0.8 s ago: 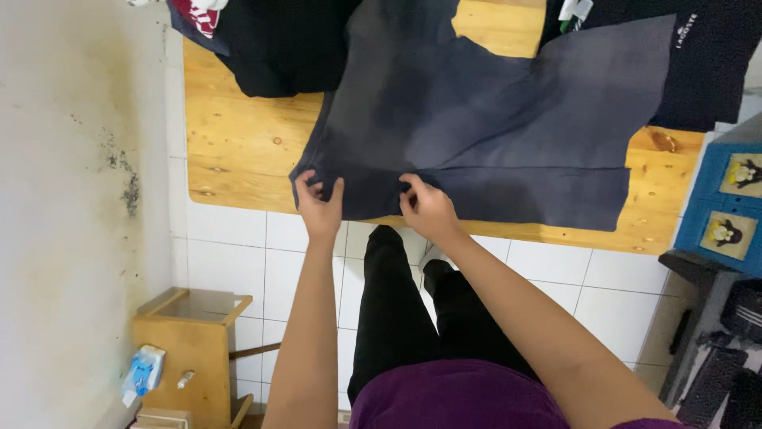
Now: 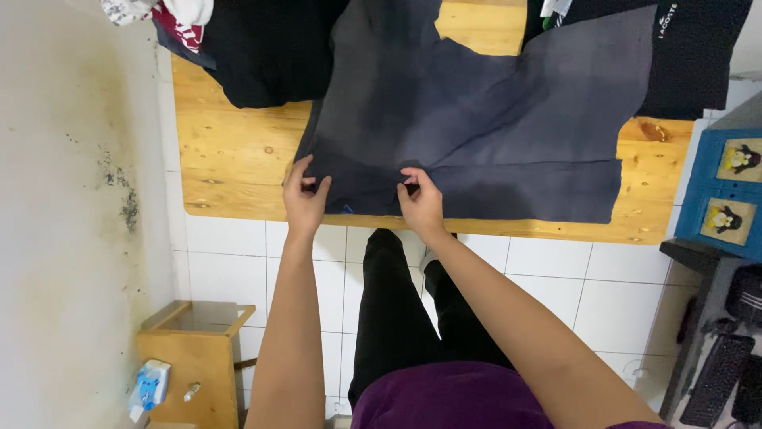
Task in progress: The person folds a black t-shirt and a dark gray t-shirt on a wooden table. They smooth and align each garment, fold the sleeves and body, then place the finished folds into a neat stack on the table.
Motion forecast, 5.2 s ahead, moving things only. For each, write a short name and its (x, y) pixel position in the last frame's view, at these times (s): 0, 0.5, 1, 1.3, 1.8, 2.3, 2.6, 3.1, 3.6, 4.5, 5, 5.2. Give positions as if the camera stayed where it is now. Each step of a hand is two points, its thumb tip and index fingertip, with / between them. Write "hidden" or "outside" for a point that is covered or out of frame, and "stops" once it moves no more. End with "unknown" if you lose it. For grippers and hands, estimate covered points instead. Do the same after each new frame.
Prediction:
dark gray t-shirt: (458, 119) (467, 127) (474, 133) (468, 129) (472, 141) (481, 152) (475, 147) (475, 147) (469, 152) (470, 171) (456, 184) (457, 184)
left hand: (327, 182)/(312, 158) (413, 219)/(411, 186) (338, 191)/(314, 174) (334, 188)/(304, 190) (326, 210)/(307, 208) (430, 200)/(420, 181) (496, 174)/(494, 157) (441, 97)/(434, 65) (405, 15)/outside (381, 98)/(355, 98) (355, 149)/(342, 149) (348, 117)/(318, 103)
right hand: (402, 186)/(403, 173) (446, 209)/(444, 183) (591, 211)/(623, 201) (579, 209)/(588, 207) (605, 234)/(622, 228) (587, 212)/(604, 196) (572, 193)/(579, 174) (590, 104)/(592, 84) (601, 72)/(608, 26) (634, 128)/(645, 124) (607, 176)/(618, 165) (616, 147)/(636, 136)

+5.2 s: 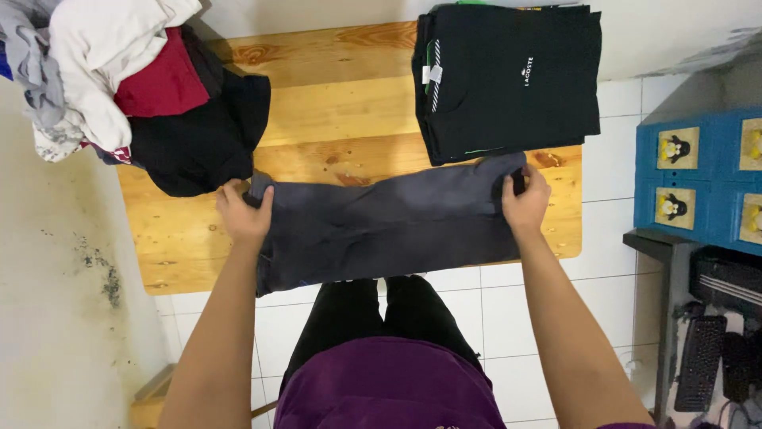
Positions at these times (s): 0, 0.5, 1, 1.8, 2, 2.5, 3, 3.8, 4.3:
dark gray t-shirt: (388, 226) (385, 219) (394, 214) (395, 208) (393, 210) (394, 212) (393, 215) (383, 214) (364, 210)
left hand: (270, 189)/(239, 183) (233, 181)/(232, 191) (261, 190)/(227, 182) (314, 242)/(313, 240) (311, 249)/(312, 250) (274, 259)/(267, 249) (295, 222)/(289, 199) (449, 249)/(450, 227) (509, 255)/(516, 239)
right hand: (508, 180)/(522, 169) (528, 151)/(531, 157) (525, 164)/(536, 151) (354, 233)/(343, 208) (339, 233)/(314, 213) (332, 234)/(331, 233) (326, 215)/(312, 197) (516, 195)/(530, 177) (519, 199)/(520, 191)

